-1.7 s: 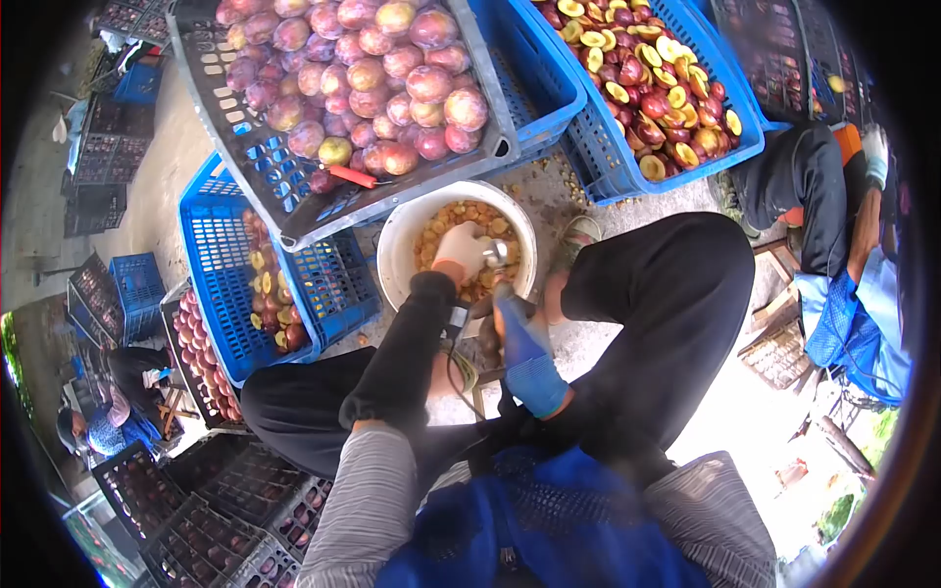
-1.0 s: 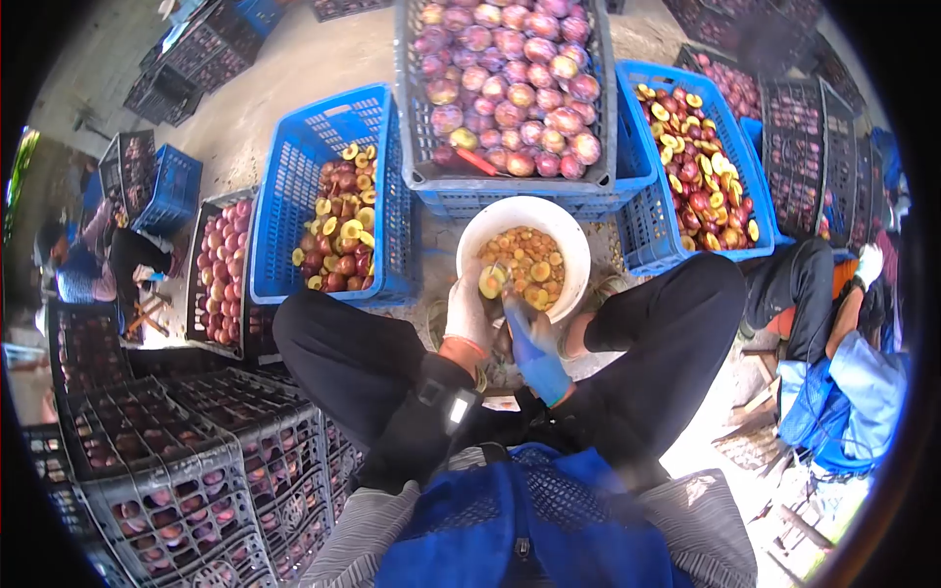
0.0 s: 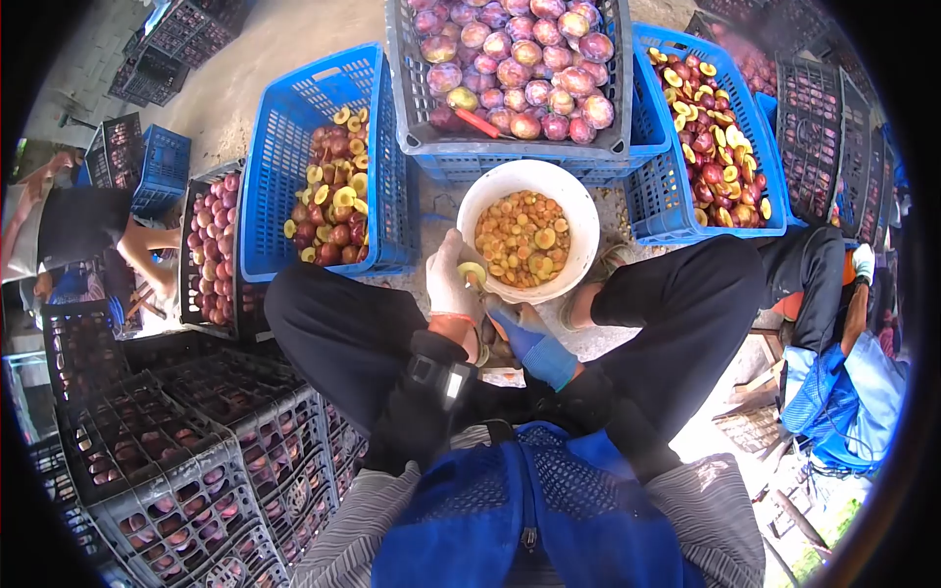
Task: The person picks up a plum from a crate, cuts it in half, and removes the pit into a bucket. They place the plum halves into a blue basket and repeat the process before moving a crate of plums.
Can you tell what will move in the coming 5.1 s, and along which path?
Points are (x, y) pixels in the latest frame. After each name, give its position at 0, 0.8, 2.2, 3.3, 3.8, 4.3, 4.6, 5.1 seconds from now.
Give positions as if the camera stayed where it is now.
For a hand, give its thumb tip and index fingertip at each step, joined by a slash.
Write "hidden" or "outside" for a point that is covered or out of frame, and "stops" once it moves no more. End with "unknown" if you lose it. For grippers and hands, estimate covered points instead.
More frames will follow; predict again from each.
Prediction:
wooden-handled pitting tool: (491, 312) (504, 281) (495, 286) (486, 305) (484, 309) (495, 296) (514, 256) (513, 241)
yellow-fleshed plum half: (470, 275) (416, 237) hidden hidden hidden hidden hidden hidden
yellow-fleshed plum half: (545, 237) (545, 237) (483, 249) (470, 274) (472, 274) (486, 256) (469, 239) (486, 250)
left hand: (450, 231)/(474, 260) (362, 199)/(412, 219) (468, 218)/(495, 227) (457, 238)/(473, 256) (460, 233)/(483, 259) (476, 209)/(493, 246) (427, 199)/(474, 222) (459, 217)/(490, 228)
right hand: (490, 302)/(487, 329) (515, 267)/(495, 301) (496, 294)/(503, 300) (483, 304)/(484, 319) (485, 301)/(488, 334) (501, 283)/(494, 319) (523, 244)/(501, 279) (496, 243)/(504, 252)

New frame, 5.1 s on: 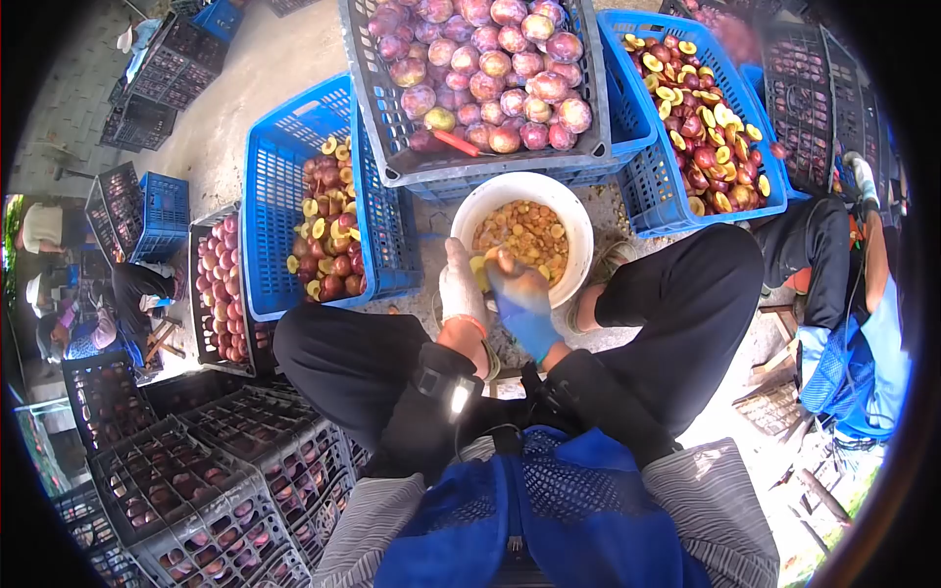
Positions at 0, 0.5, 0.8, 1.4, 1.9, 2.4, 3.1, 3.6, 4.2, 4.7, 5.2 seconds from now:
wooden-handled pitting tool: (503, 260) (606, 235) (622, 238) (597, 239) (503, 285) (485, 309) (484, 310) (484, 316) (483, 318) (493, 334) (517, 283)
yellow-fleshed plum half: (543, 272) (543, 272) (543, 272) (511, 262) (463, 248) (460, 279) (462, 288) (466, 292) (469, 295) (480, 297) (462, 262)
left hand: (447, 242)/(481, 248) (335, 228)/(313, 243) (517, 274)/(511, 263) (545, 284)/(542, 277) (433, 222)/(468, 216) (437, 255)/(465, 258) (446, 259)/(461, 269) (445, 264)/(461, 274) (451, 262)/(473, 277) (474, 252)/(485, 282) (429, 235)/(461, 243)
right hand: (486, 265)/(497, 271) (592, 235)/(569, 258) (631, 236)/(608, 242) (587, 241)/(568, 264) (508, 309)/(501, 293) (485, 314)/(491, 316) (478, 315)/(484, 322) (483, 323)/(477, 315) (485, 316)/(485, 342) (491, 312)/(488, 349) (526, 274)/(505, 305)

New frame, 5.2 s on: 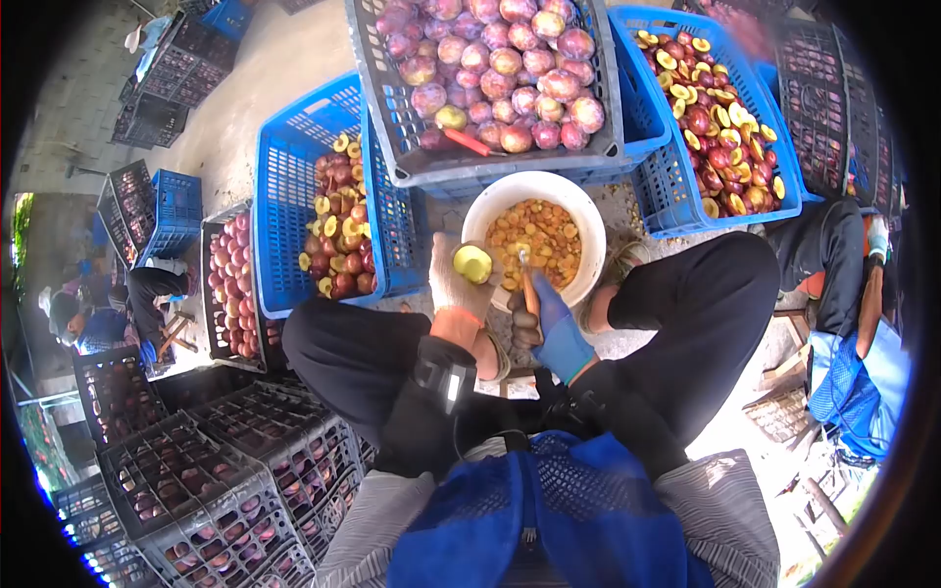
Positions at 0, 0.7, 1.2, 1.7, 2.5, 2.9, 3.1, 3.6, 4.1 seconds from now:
wooden-handled pitting tool: (528, 285) (601, 226) (602, 200) (553, 124) outside outside outside outside outside
dark gray crate of whole plums: (487, 66) (487, 66) (487, 66) (465, 18) (472, 13) (471, 21) (471, 26) (479, 40) (471, 35)
left hand: (439, 235)/(471, 244) (306, 231)/(308, 227) (347, 236)/(354, 227) (463, 151)/(461, 147) (509, 171)/(495, 120) (487, 180)/(473, 166) (481, 201)/(476, 196) (503, 202)/(483, 185) (485, 163)/(473, 153)
right hand: (536, 276)/(515, 307) (591, 241)/(591, 242) (593, 232)/(611, 216) (552, 131)/(568, 128) outside outside outside outside (519, 16)/(540, 18)

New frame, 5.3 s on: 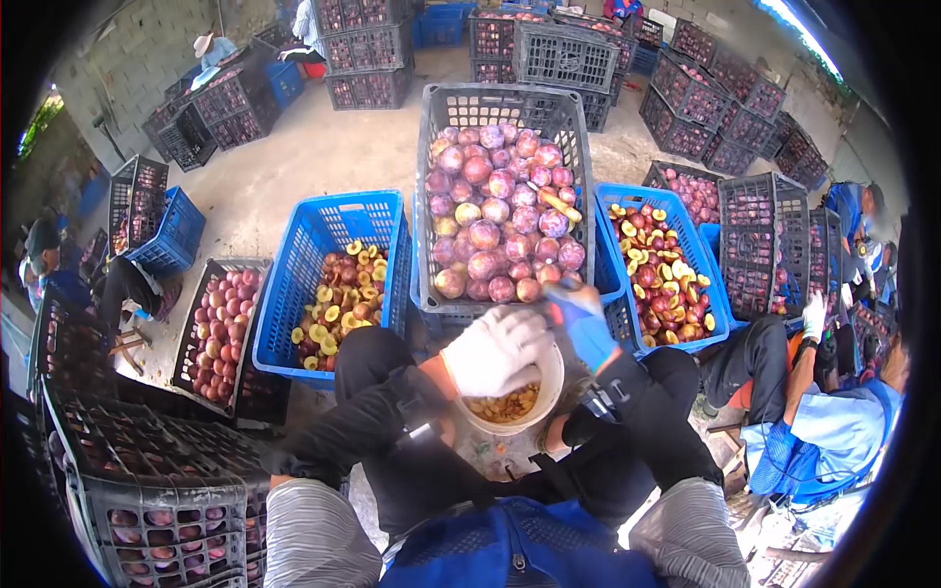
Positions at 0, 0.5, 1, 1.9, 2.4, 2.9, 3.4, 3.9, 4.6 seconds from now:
red-handled knife: (553, 310) (612, 293) (649, 289) (530, 370) (535, 334) (513, 346) (514, 360) (523, 357) (508, 366)
whole red-purple plum: hidden hidden hidden (475, 339) (502, 345) (488, 358) (490, 369) (479, 366) (489, 371)
left hand: (534, 363)/(546, 331) (489, 241)/(485, 222) (487, 197)/(491, 202) (445, 309)/(480, 311) (487, 321)/(509, 330) (499, 350)/(490, 342) (491, 353)/(492, 362) (458, 344)/(487, 351) (477, 353)/(494, 363)
right hand: (546, 282)/(543, 283) (622, 320)/(622, 316) (662, 303)/(658, 271) (532, 368)/(516, 374) (519, 356)/(521, 346) (500, 369)/(505, 362) (501, 379)/(506, 372) (521, 369)/(507, 379) (505, 377)/(495, 404)

